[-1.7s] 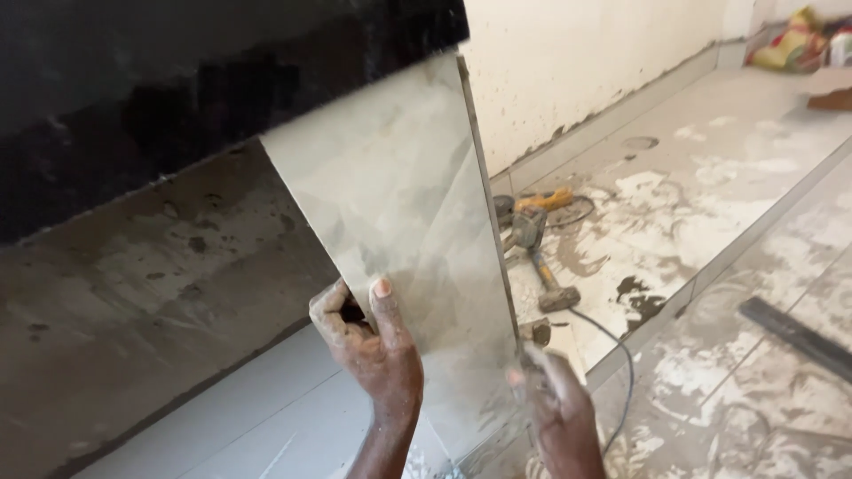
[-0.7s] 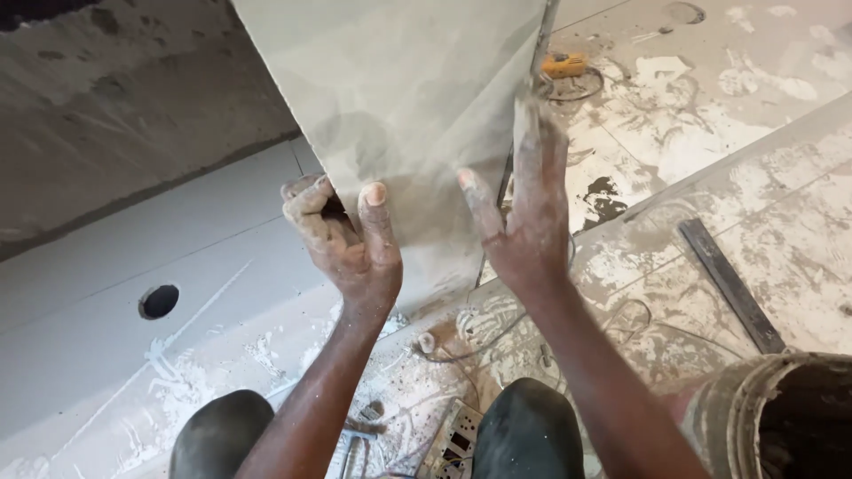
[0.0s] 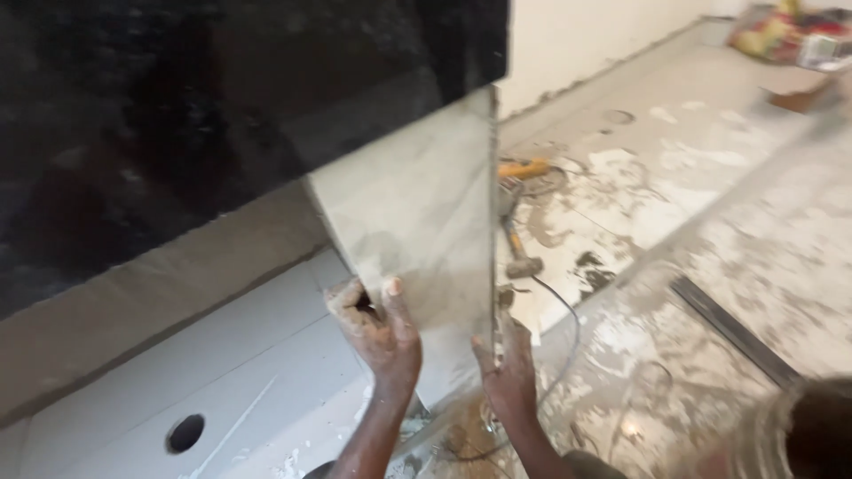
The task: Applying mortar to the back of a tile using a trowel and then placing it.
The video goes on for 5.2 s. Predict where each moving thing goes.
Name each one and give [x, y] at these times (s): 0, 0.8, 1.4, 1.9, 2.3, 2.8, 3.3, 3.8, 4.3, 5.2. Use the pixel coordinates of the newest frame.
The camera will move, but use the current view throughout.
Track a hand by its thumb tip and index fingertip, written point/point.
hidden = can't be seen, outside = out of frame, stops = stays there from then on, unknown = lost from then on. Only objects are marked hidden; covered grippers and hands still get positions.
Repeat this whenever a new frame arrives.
pale marbled tile with ribbed back: [423, 239] [426, 244] [418, 239] [407, 247] [407, 246] [409, 235] [453, 226] [796, 396] [800, 452] [819, 470]
left hand: [393, 286]/[366, 287] [362, 288]/[342, 288] [354, 286]/[340, 292] [355, 287]/[338, 289] [356, 287]/[338, 290] [361, 279]/[357, 294] [364, 321]/[363, 327] [384, 402]/[461, 385] outside outside
right hand: [477, 340]/[511, 310] [468, 356]/[481, 342] [473, 351]/[477, 338] [460, 350]/[471, 336] [459, 349]/[473, 336] [466, 350]/[483, 331] [497, 353]/[515, 330] [827, 440]/[756, 386] outside/[767, 438] outside

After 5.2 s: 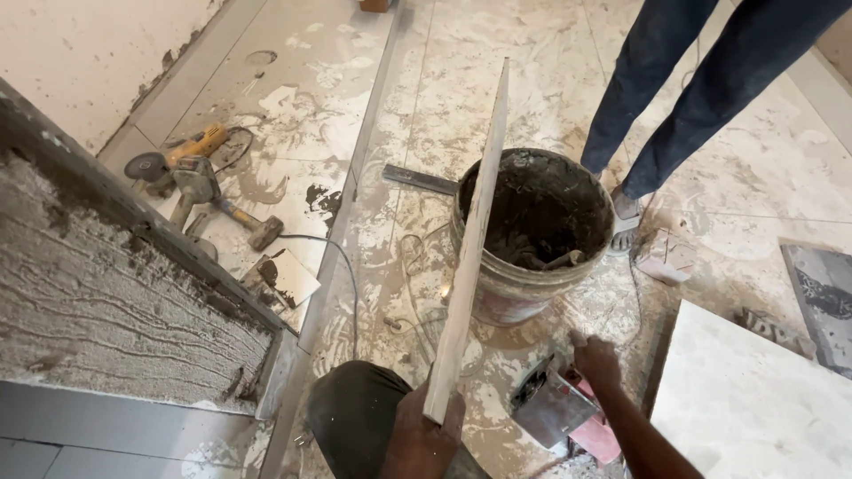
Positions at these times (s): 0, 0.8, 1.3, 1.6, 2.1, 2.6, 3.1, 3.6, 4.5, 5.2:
pale marbled tile with ribbed back: [474, 239] [437, 279] [420, 278] [418, 323] [409, 333] [380, 219] [389, 201] [386, 204] [380, 230] [377, 236]
red electric tile cutter: [566, 406] [587, 429] [494, 313] [416, 302] [406, 303] [399, 337] [398, 352] [409, 353] [429, 334] [435, 374]
left hand: [457, 395]/[446, 373] [443, 410]/[449, 396] [448, 395]/[449, 377] [447, 389]/[454, 378] [443, 390]/[451, 383] [445, 392]/[449, 377] [441, 348]/[447, 343] [456, 366]/[458, 354] [442, 392]/[425, 347] [446, 386]/[430, 355]
right hand: [576, 328]/[589, 340] [621, 424]/[613, 413] [575, 308]/[561, 316] [479, 268]/[470, 271] [468, 277]/[461, 276] [465, 321]/[458, 315] [468, 346]/[467, 347] [476, 342]/[464, 316] [498, 328]/[489, 319] [507, 378]/[503, 376]

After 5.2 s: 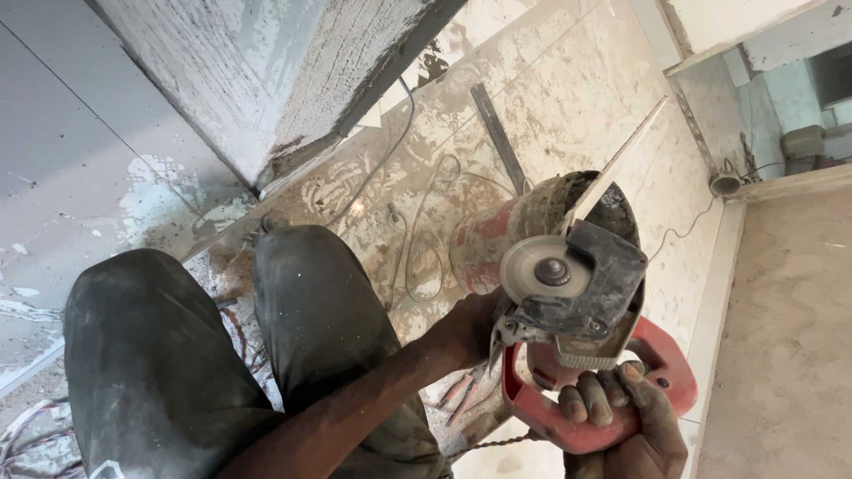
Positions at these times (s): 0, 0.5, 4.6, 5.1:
red electric tile cutter: [586, 326] [601, 308] hidden hidden
left hand: [515, 330]/[524, 300] [500, 326]/[521, 283] unknown
right hand: [640, 375]/[631, 370] [655, 350]/[647, 344] unknown

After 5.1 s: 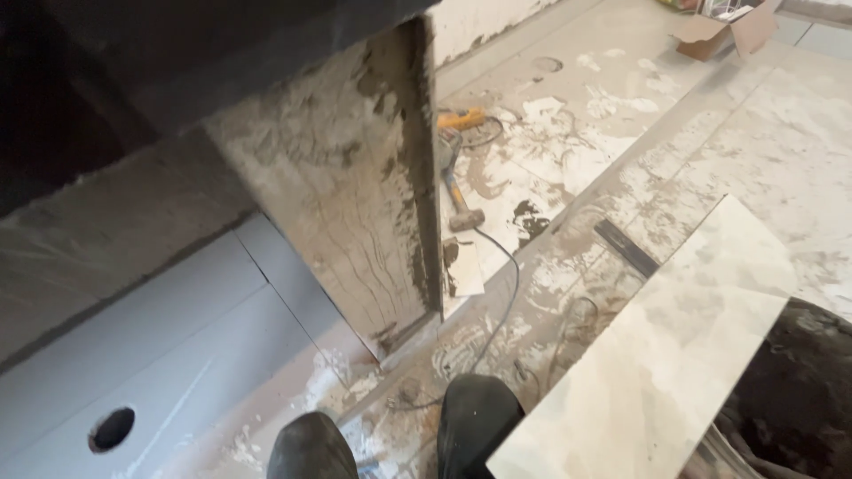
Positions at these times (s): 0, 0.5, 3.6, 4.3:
pale marbled tile with ribbed back: hidden [653, 339] [546, 322] [546, 322]
mortar bucket: [779, 392] [779, 392] [779, 392] [805, 425]
trowel: hidden hidden [770, 410] outside

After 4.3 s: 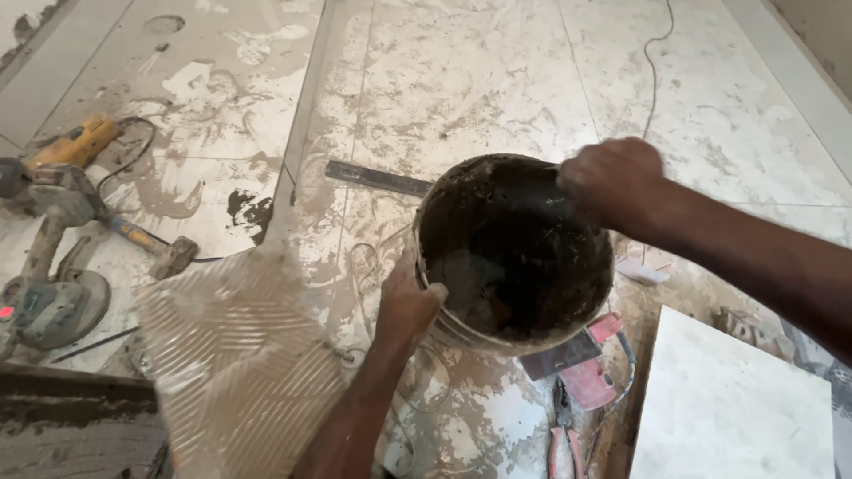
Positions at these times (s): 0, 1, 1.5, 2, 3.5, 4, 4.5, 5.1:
pale marbled tile with ribbed back: [246, 373] [246, 373] [246, 373] [246, 373] hidden hidden [214, 397] [214, 397]
mortar bucket: [513, 253] [567, 297] [561, 289] [521, 268] [493, 258] stops
trowel: [546, 193] [516, 292] [493, 305] [558, 245] [277, 318] [407, 377] [567, 236] [492, 241]
left hand: [437, 292]/[414, 242] [483, 327]/[453, 273] [489, 317]/[465, 263] [453, 279]/[436, 239] unknown
right hand: [568, 196]/[585, 198] [519, 309]/[521, 301] [510, 321]/[530, 326] [601, 293]/[606, 321] [329, 341]/[322, 303] [476, 446]/[477, 421] [642, 325]/[657, 301] [535, 253]/[541, 256]

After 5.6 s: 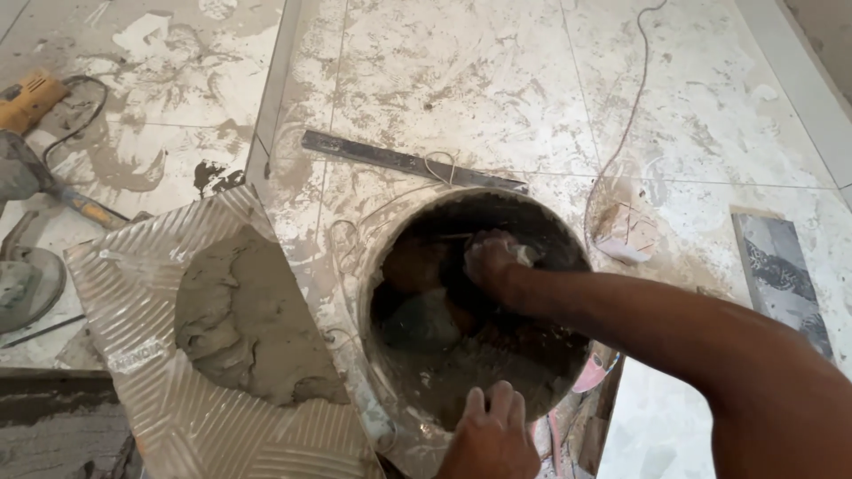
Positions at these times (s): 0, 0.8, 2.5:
pale marbled tile with ribbed back: [220, 353] [220, 353] [237, 411]
mortar bucket: [477, 313] [527, 292] [437, 246]
trowel: [433, 313] [466, 300] [319, 388]
left hand: [508, 449]/[489, 436] [492, 411]/[480, 401] outside
right hand: [491, 274]/[486, 258] [502, 314]/[507, 311] [366, 381]/[353, 355]

